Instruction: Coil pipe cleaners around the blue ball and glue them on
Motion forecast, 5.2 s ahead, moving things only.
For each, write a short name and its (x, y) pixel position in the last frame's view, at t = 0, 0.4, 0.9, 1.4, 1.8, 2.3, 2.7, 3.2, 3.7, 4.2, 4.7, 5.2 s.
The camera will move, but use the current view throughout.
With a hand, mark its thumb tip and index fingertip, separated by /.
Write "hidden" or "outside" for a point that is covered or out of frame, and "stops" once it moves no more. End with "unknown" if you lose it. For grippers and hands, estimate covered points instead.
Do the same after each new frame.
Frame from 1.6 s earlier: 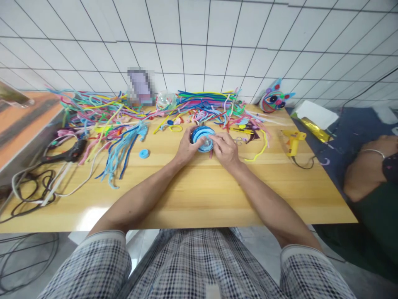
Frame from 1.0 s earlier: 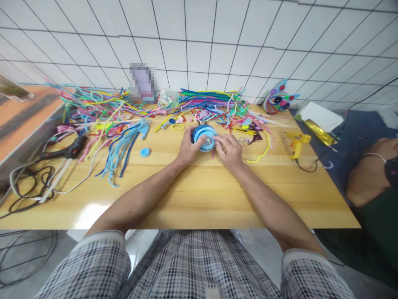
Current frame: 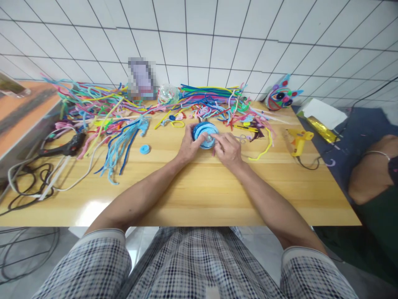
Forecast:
yellow hot glue gun: (300, 140) (300, 140) (300, 140) (300, 140) (300, 140) (300, 140) (297, 141) (262, 129) (210, 153) (208, 151) (211, 153) (211, 154)
right hand: (217, 141)/(208, 135) (219, 141)/(208, 136) (218, 142)/(207, 136) (219, 138)/(213, 133) (220, 137)/(215, 132) (292, 114)/(289, 113) (296, 142)/(301, 143) (274, 133)/(276, 130) (229, 157)/(226, 149) stops

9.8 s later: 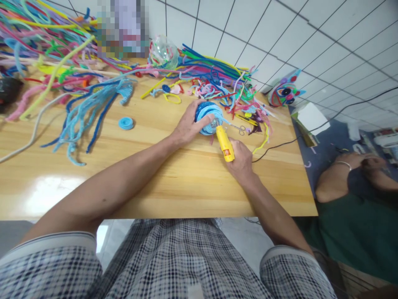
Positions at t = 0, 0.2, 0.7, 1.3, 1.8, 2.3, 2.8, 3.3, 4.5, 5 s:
yellow hot glue gun: (225, 144) (226, 142) (227, 143) (226, 142) (226, 143) (226, 143) (225, 142) (226, 143) (226, 142) (245, 143)
right hand: (225, 148)/(223, 140) (225, 147)/(224, 140) (225, 148)/(225, 140) (224, 148)/(224, 140) (224, 148)/(224, 140) (224, 148)/(224, 140) (223, 147)/(223, 140) (224, 149)/(224, 141) (224, 148)/(224, 141) (236, 144)/(242, 136)

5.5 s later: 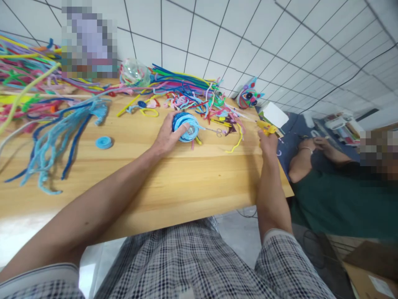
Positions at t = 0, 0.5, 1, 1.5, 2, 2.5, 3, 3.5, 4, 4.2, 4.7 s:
yellow hot glue gun: (244, 139) (261, 136) stops
left hand: (188, 125)/(183, 113) (189, 125)/(183, 114) (188, 125)/(182, 114) (189, 126)/(182, 114) (189, 126)/(182, 114) (191, 129)/(182, 112) (190, 131)/(181, 114) stops

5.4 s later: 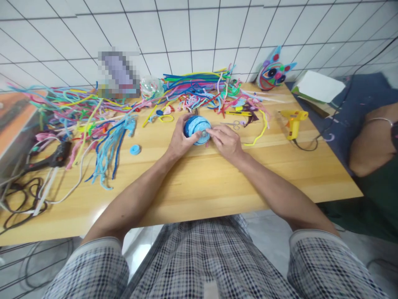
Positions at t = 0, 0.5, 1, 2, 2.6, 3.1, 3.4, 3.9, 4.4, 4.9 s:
right hand: (212, 134)/(202, 132) (211, 135)/(200, 132) (211, 134)/(205, 135) (212, 134)/(205, 134) (211, 135)/(208, 135) (212, 138)/(210, 139) stops

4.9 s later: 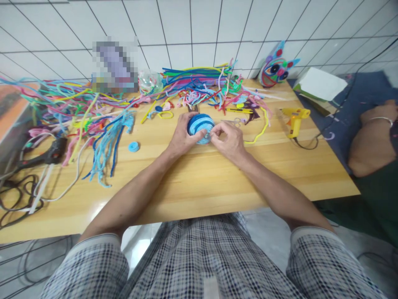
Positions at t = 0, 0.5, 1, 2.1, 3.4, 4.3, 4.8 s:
right hand: (214, 134)/(213, 137) (213, 133)/(212, 134) (214, 134)/(214, 136) (209, 133)/(215, 136) (209, 130)/(213, 129) (210, 135)/(205, 133) (209, 135)/(203, 133)

